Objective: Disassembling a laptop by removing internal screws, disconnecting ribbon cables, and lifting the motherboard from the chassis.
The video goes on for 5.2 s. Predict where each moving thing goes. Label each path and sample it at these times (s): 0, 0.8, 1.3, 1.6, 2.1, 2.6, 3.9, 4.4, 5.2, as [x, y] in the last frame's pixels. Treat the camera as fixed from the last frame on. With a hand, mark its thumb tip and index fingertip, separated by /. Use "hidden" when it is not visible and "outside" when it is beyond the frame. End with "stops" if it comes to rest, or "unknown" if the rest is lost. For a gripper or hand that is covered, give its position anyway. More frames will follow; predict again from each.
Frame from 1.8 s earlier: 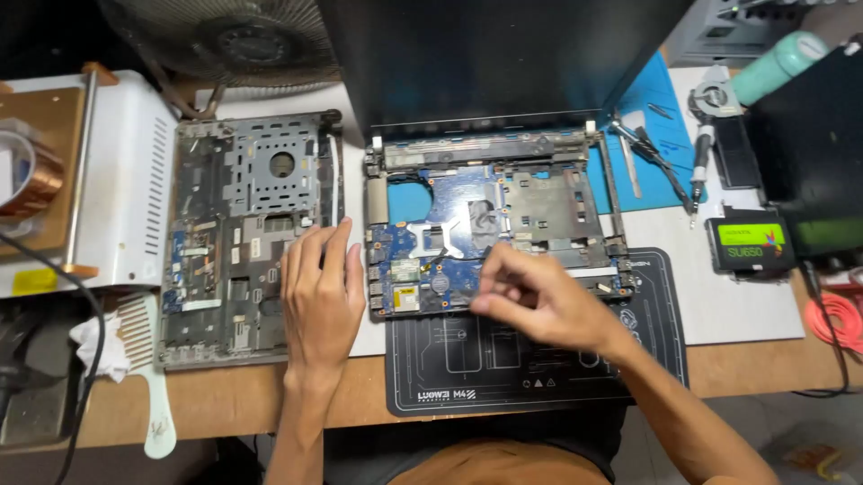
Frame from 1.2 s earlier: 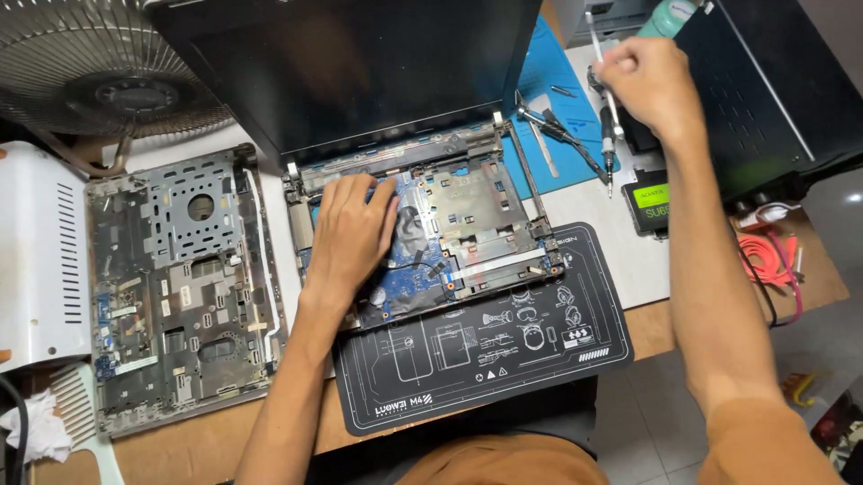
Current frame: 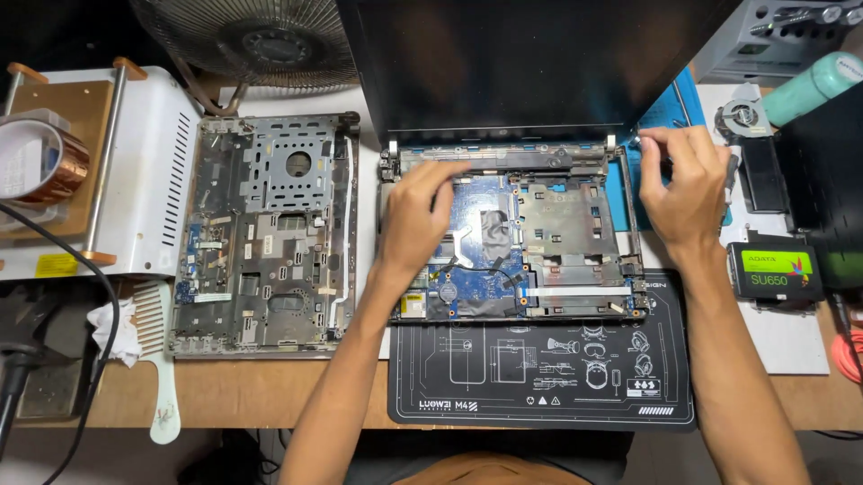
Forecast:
dark precision screwdriver with metal cap: [660, 155] [660, 155] [660, 155] [660, 155] [660, 155] [660, 155] [795, 110] [743, 150] [640, 194]
left hand: [447, 182]/[470, 165] [423, 179]/[426, 170] [436, 186]/[436, 172] [435, 189]/[439, 175] [437, 194]/[439, 173] [439, 197]/[440, 173] [440, 192]/[442, 171] stops
right hand: [648, 142]/[642, 139] [611, 163]/[607, 155] [661, 141]/[653, 134] [708, 132]/[702, 126] [717, 128]/[707, 122] [734, 127]/[725, 119] [784, 123]/[788, 94] [746, 132]/[735, 113] [652, 193]/[642, 172]

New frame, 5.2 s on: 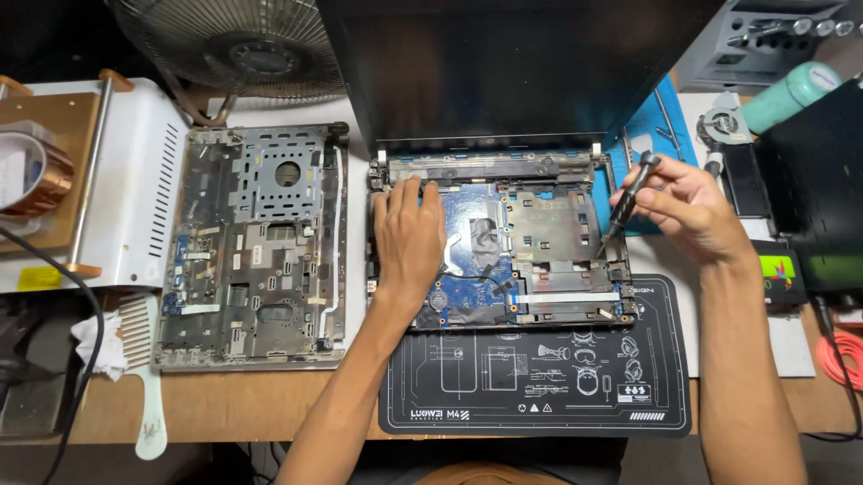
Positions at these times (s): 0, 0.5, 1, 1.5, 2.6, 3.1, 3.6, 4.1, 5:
dark precision screwdriver with metal cap: [627, 201] [640, 189] [632, 187] [625, 184] stops
flat black pry tool: hidden hidden hidden [660, 168] [643, 171] [630, 173] [635, 210] [617, 180] [593, 214]
left hand: [437, 202]/[433, 184] [441, 202]/[432, 183] [440, 203]/[434, 183] [441, 202]/[433, 182] [395, 194]/[415, 202] [387, 182]/[408, 192] [397, 182]/[404, 195] [419, 190]/[405, 197] [423, 183]/[423, 185]
right hand: [639, 200]/[628, 179] [646, 160]/[645, 170] [619, 168]/[631, 176] [665, 184]/[673, 168] [690, 152]/[683, 131] [637, 169]/[640, 159] [633, 214]/[626, 184] [623, 181]/[630, 178] [592, 190]/[584, 185]

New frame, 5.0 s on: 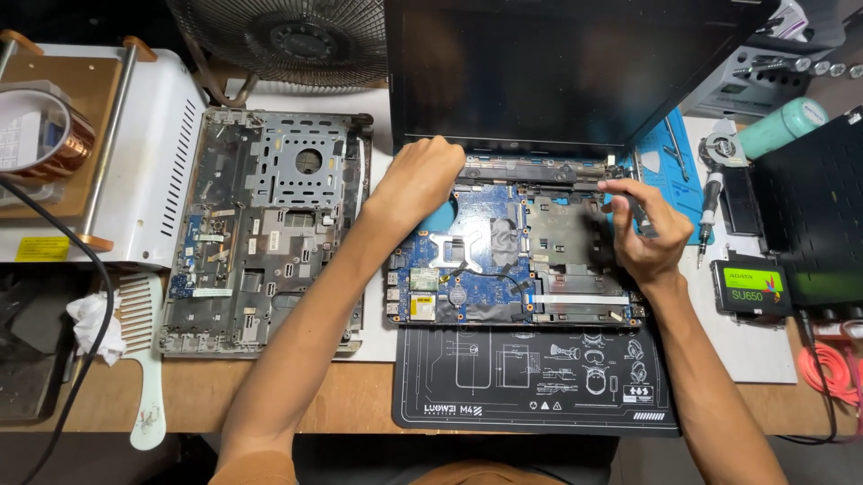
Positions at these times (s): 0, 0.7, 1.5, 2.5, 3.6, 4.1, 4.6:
flat black pry tool: [638, 212] [508, 193] [496, 222] [506, 220] [494, 221] [499, 217] [508, 217]
left hand: [447, 178]/[447, 180] [447, 173]/[445, 180] [441, 175]/[444, 186] [440, 171]/[462, 161] [448, 168]/[455, 179] [453, 173]/[462, 181] [454, 180]/[465, 183]
right hand: [616, 195]/[607, 190] [495, 195]/[492, 187] [492, 223]/[488, 220] [500, 216]/[497, 214] [489, 224]/[487, 220] [496, 220]/[491, 215] [503, 213]/[495, 208]

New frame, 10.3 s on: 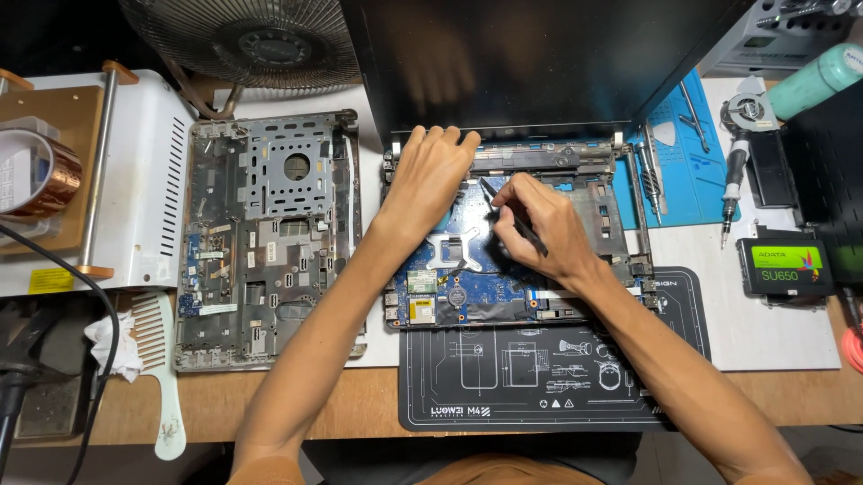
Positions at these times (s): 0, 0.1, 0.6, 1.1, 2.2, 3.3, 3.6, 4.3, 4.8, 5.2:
flat black pry tool: [514, 218] [512, 220] [506, 220] [502, 219] [517, 211] [523, 205] [522, 206] [532, 190] [750, 191] [689, 175]
left hand: [462, 172]/[473, 140] [461, 174]/[472, 143] [459, 174]/[470, 152] [459, 167]/[471, 149] [472, 175]/[474, 161] [461, 169]/[469, 153] [478, 173]/[473, 147] [469, 184]/[480, 150] [487, 192]/[481, 173] [482, 195]/[488, 164]
right hand: [501, 208]/[494, 208] [501, 213]/[494, 212] [498, 213]/[489, 215] [495, 215]/[487, 212] [504, 197]/[493, 196] [513, 191]/[501, 192] [513, 191]/[502, 191] [522, 209]/[515, 202] [722, 177]/[735, 140] [690, 175]/[679, 164]

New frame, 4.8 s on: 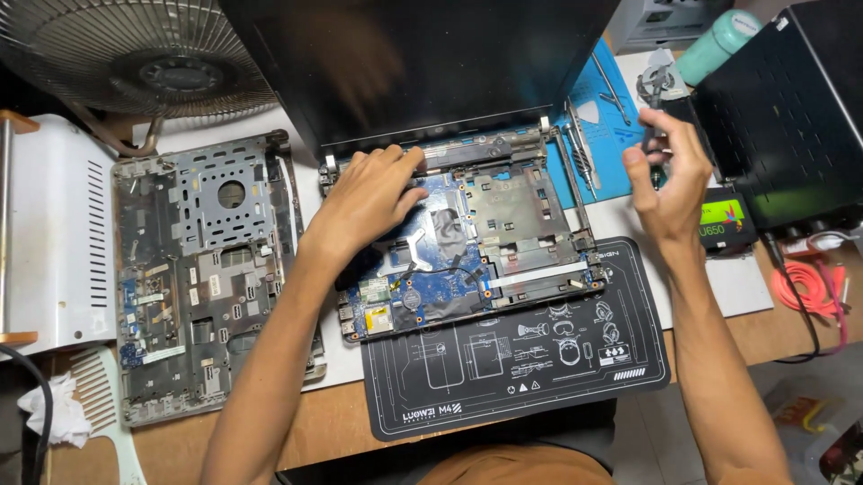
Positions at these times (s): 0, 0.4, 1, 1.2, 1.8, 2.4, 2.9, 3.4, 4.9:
dark precision screwdriver with metal cap: [581, 158] [581, 158] [581, 156] [589, 150] [627, 122] [385, 261] [355, 289] [348, 298] [345, 296]
flat black pry tool: [655, 159] [608, 150] [595, 153] stops
left hand: [424, 193]/[416, 175] [420, 196]/[422, 165] [425, 196]/[425, 159] [425, 197]/[415, 179] [316, 228]/[319, 223] [320, 255]/[338, 251] [291, 264]/[321, 264] [271, 255]/[302, 262] [282, 256]/[308, 263]
right hand: [633, 149]/[642, 112] [613, 150]/[601, 141] [583, 170]/[586, 151] [597, 163]/[595, 146] [622, 137]/[636, 122] [393, 280]/[400, 227] [367, 305]/[357, 282] [359, 308]/[341, 294] [356, 315]/[337, 297]

